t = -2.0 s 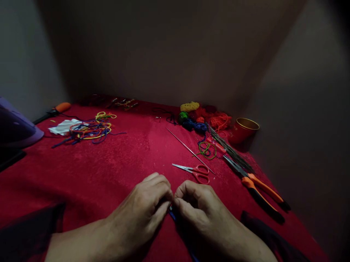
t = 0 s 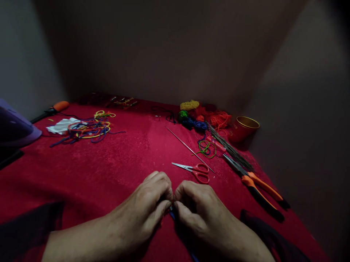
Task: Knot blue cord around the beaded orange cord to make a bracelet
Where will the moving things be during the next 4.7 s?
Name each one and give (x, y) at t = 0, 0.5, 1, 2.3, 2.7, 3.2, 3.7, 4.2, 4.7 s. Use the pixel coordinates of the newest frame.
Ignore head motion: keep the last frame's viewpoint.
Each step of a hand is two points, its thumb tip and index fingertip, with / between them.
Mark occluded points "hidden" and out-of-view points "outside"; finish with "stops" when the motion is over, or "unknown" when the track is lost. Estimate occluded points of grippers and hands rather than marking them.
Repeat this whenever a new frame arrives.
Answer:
left hand: (168, 198)/(170, 208) (168, 198)/(172, 208) (167, 205)/(176, 213) (170, 195)/(174, 203) (169, 193)/(171, 203) (168, 194)/(169, 203) (168, 195)/(168, 205) (168, 196)/(170, 205) (169, 197)/(171, 207)
right hand: (181, 203)/(181, 208) (181, 202)/(179, 207) (179, 202)/(180, 206) (179, 197)/(178, 203) (182, 198)/(179, 202) (179, 196)/(179, 208) (181, 195)/(180, 203) (182, 198)/(182, 205) (182, 202)/(181, 208)

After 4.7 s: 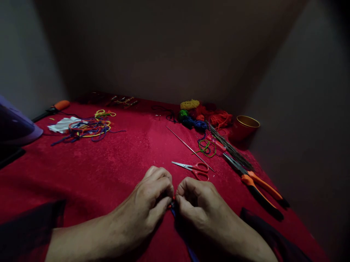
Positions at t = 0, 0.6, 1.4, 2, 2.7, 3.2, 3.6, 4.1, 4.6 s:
beaded orange and blue cord bracelet: (173, 203) (173, 203) (175, 204) (173, 197) (173, 197) (172, 194) (173, 196) (173, 202) (169, 201)
left hand: (168, 195)/(170, 205) (168, 195)/(171, 204) (169, 195)/(176, 203) (169, 192)/(174, 198) (171, 193)/(175, 198) (169, 195)/(175, 195) (168, 188)/(168, 197) (172, 192)/(173, 202) (167, 184)/(174, 188)
right hand: (182, 200)/(180, 206) (182, 200)/(180, 206) (177, 197)/(179, 203) (181, 197)/(178, 201) (180, 196)/(179, 201) (180, 195)/(179, 200) (183, 197)/(180, 201) (181, 196)/(180, 201) (185, 196)/(181, 198)

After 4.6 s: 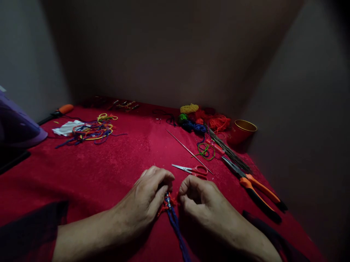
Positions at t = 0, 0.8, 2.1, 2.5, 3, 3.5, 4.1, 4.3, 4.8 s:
beaded orange and blue cord bracelet: (169, 202) (170, 205) (174, 212) (173, 210) (168, 200) (167, 199) (166, 199) (166, 199) (168, 197)
left hand: (167, 186)/(174, 190) (166, 190)/(171, 201) (170, 197)/(179, 213) (171, 198)/(180, 210) (155, 173)/(158, 173) (162, 177)/(158, 178) (161, 175)/(166, 177) (160, 177)/(163, 179) (165, 174)/(166, 177)
right hand: (185, 198)/(181, 200) (193, 213)/(193, 219) (196, 229)/(193, 236) (186, 227)/(182, 236) (184, 187)/(189, 200) (175, 211)/(179, 211) (174, 210)/(177, 211) (175, 210)/(178, 212) (169, 209)/(174, 208)

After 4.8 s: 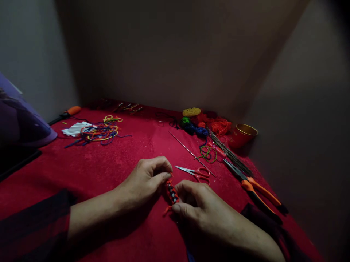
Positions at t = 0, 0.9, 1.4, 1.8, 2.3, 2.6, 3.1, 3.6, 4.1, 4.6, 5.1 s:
beaded orange and blue cord bracelet: (173, 196) (177, 190) (172, 192) (171, 187) (170, 190) (170, 190) (170, 184) (171, 188) stops
left hand: (170, 174)/(171, 178) (175, 200)/(169, 202) (172, 195)/(165, 203) (174, 194)/(166, 204) (172, 197)/(168, 204) (169, 191)/(166, 203) (173, 189)/(167, 203) (169, 197)/(168, 202) (169, 197)/(169, 201) (167, 197)/(168, 201) (166, 197)/(169, 202)
right hand: (174, 208)/(178, 207) (173, 193)/(177, 195) (179, 190)/(177, 190) (175, 199)/(175, 203) (176, 197)/(176, 202) (178, 197)/(174, 200) (177, 199)/(177, 203) (178, 200)/(175, 203) (178, 201)/(178, 205) stops

